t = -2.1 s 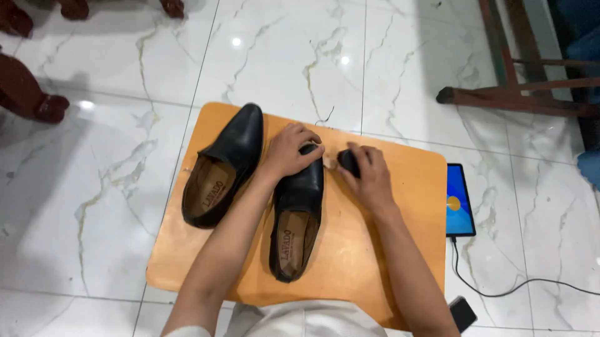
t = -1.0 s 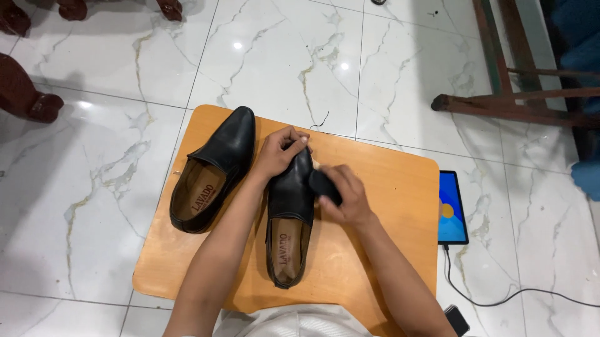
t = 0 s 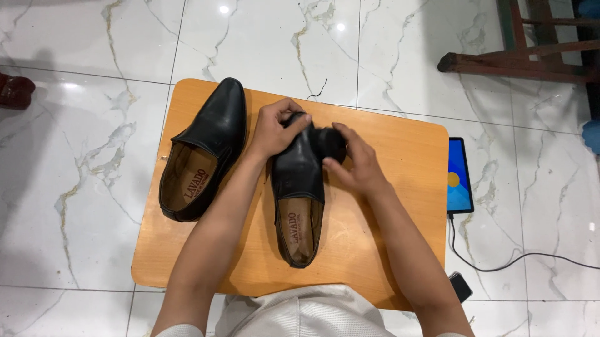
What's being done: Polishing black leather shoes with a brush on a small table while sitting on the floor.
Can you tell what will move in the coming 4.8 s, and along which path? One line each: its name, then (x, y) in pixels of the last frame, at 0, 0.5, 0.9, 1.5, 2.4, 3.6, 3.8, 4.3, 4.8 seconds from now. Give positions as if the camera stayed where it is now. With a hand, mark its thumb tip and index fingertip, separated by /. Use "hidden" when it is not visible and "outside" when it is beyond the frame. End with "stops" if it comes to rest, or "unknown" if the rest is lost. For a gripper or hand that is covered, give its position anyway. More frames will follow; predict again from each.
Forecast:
black leather shoe: (298, 187) (316, 203) (316, 187) (319, 192) (315, 196) (325, 190) (321, 185) (313, 179) (315, 180)
black shoe brush: (330, 144) (356, 136) (346, 130) (348, 133) (329, 158) (359, 141) (357, 140) (360, 139) (352, 151)
small wooden brush: hidden (300, 126) (290, 119) (277, 113) stops
left hand: (308, 117)/(303, 118) (332, 144)/(338, 133) (322, 124)/(328, 116) (315, 136)/(334, 109) (313, 121)/(306, 113) (336, 165)/(351, 120) (332, 159)/(348, 112) (315, 139)/(337, 114) (319, 142)/(341, 117)
right hand: (324, 157)/(333, 122) (366, 142)/(357, 116) (354, 138)/(349, 108) (350, 142)/(351, 109) (326, 169)/(318, 137) (376, 134)/(363, 129) (370, 139)/(357, 142) (364, 130)/(358, 145) (361, 142)/(354, 143)

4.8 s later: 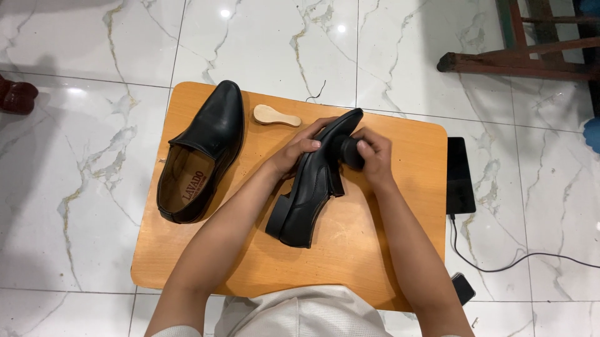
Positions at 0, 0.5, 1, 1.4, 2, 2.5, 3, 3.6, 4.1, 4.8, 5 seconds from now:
black shoe brush: (350, 152) (364, 134) (362, 137) (353, 147) (380, 117) (363, 147) (370, 123) (369, 118) (356, 147) (366, 123) (352, 158)
left hand: (316, 143)/(338, 118) (318, 145)/(338, 119) (322, 147)/(341, 116) (320, 146)/(340, 115) (329, 152)/(346, 120) (329, 156)/(346, 122) (338, 150)/(341, 114) (340, 148)/(343, 113) (340, 147)/(343, 112) (338, 143)/(343, 110) (336, 143)/(342, 110)
right hand: (359, 142)/(352, 144) (386, 117)/(370, 135) (381, 117)/(366, 141) (365, 130)/(354, 141) (399, 110)/(380, 126) (374, 134)/(370, 150) (389, 115)/(376, 137) (392, 109)/(375, 134) (374, 126)/(363, 146) (388, 114)/(371, 129) (363, 142)/(354, 144)

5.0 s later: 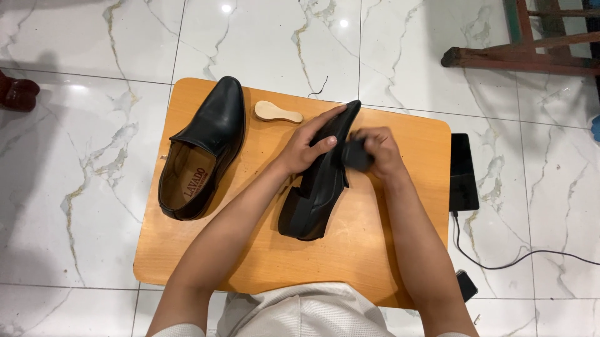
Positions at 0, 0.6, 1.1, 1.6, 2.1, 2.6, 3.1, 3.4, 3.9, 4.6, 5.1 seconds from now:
black shoe brush: (356, 154) (358, 150) (360, 145) (364, 137) (355, 150) (346, 165) (358, 147) (344, 163) (355, 149) (352, 151) (346, 159)
left hand: (340, 139)/(347, 105) (337, 138)/(345, 106) (336, 139)/(344, 108) (338, 140)/(345, 109) (334, 138)/(345, 109) (333, 140)/(344, 110) (333, 137)/(346, 109) stops
right hand: (368, 139)/(359, 141) (371, 133)/(362, 139) (376, 129)/(363, 134) (381, 117)/(365, 125) (374, 121)/(358, 136) (366, 138)/(354, 150) (384, 127)/(368, 141) (363, 139)/(354, 142) (378, 128)/(370, 148) (373, 129)/(365, 143) (370, 136)/(361, 143)

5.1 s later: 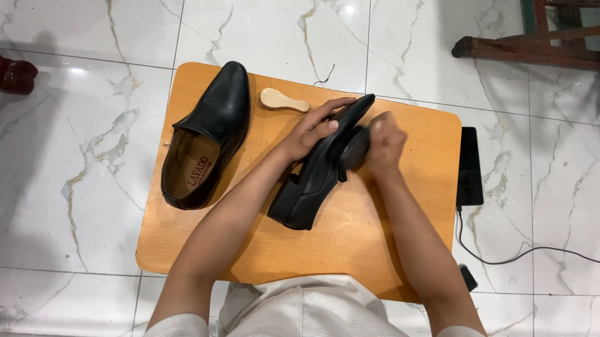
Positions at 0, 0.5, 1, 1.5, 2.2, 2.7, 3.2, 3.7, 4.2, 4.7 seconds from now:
black shoe brush: (352, 149) (338, 162) (361, 136) (375, 120) (362, 132) (373, 123) (347, 140) (350, 132) (345, 137) (346, 136)
left hand: (336, 123)/(353, 99) (330, 124)/(350, 102) (327, 127)/(352, 103) (320, 133)/(349, 105) (320, 132)/(348, 105) (323, 133)/(351, 104) (316, 127)/(341, 98) (313, 120)/(337, 91) (317, 119)/(340, 92) (320, 118)/(343, 91)
right hand: (379, 125)/(368, 133) (360, 137)/(356, 150) (387, 117)/(380, 132) (408, 109)/(392, 128) (388, 110)/(383, 131) (402, 111)/(386, 126) (369, 118)/(364, 135) (327, 143)/(355, 133) (346, 147)/(356, 142) (333, 150)/(362, 139)

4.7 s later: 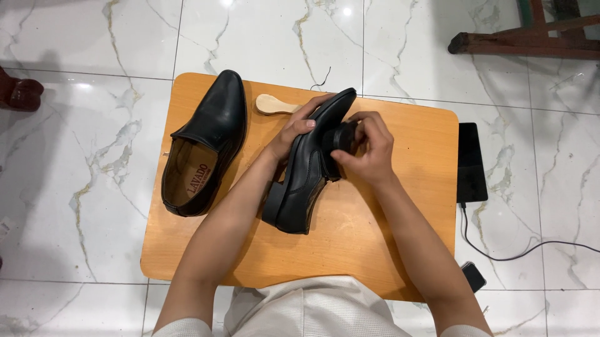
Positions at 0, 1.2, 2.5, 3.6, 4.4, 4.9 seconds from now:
black leather shoe: (306, 164) (309, 171) (322, 166) (321, 161) (324, 161) (327, 163)
black shoe brush: (340, 139) (368, 109) (353, 126) (352, 133) (350, 110) (352, 110)
left hand: (313, 122)/(335, 94) (313, 135)/(339, 114) (330, 134)/(333, 96) (324, 119)/(319, 88) (333, 127)/(327, 97) (327, 114)/(330, 101)
right hand: (327, 153)/(357, 140) (361, 124)/(383, 113) (349, 143)/(366, 113) (362, 140)/(368, 142) (362, 115)/(361, 98) (365, 113)/(362, 96)

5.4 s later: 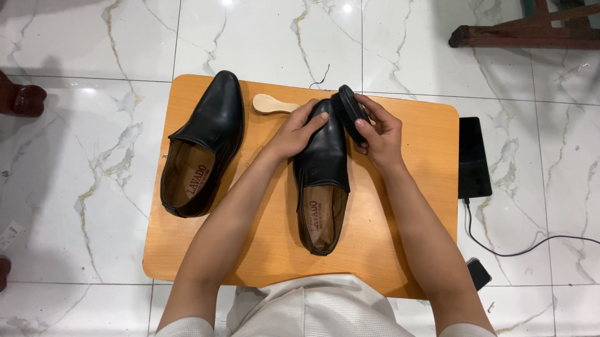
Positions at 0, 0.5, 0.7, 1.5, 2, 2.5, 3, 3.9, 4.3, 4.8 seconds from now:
black leather shoe: (322, 175) (322, 179) (322, 179) (321, 181) (321, 181) (321, 178) (316, 170) (307, 159) stops
black shoe brush: (351, 114) (348, 120) (347, 110) (349, 112) (358, 111) (347, 108) (352, 136) (347, 168) (343, 170) (354, 194)
left hand: (328, 115)/(331, 117) (329, 121)/(329, 123) (331, 121)/(330, 122) (334, 130)/(329, 123) (335, 129)/(331, 120) (330, 121)/(327, 114) (310, 109)/(311, 100) (282, 94)/(289, 87) (291, 100)/(288, 100) (297, 95)/(292, 101)
right hand: (359, 119)/(359, 96) (352, 131)/(355, 104) (358, 112)/(355, 98) (362, 115)/(354, 96) (379, 112)/(363, 91) (364, 112)/(357, 94) (364, 155)/(349, 117) (358, 166)/(342, 151) (357, 159)/(342, 152) (363, 183)/(349, 178)

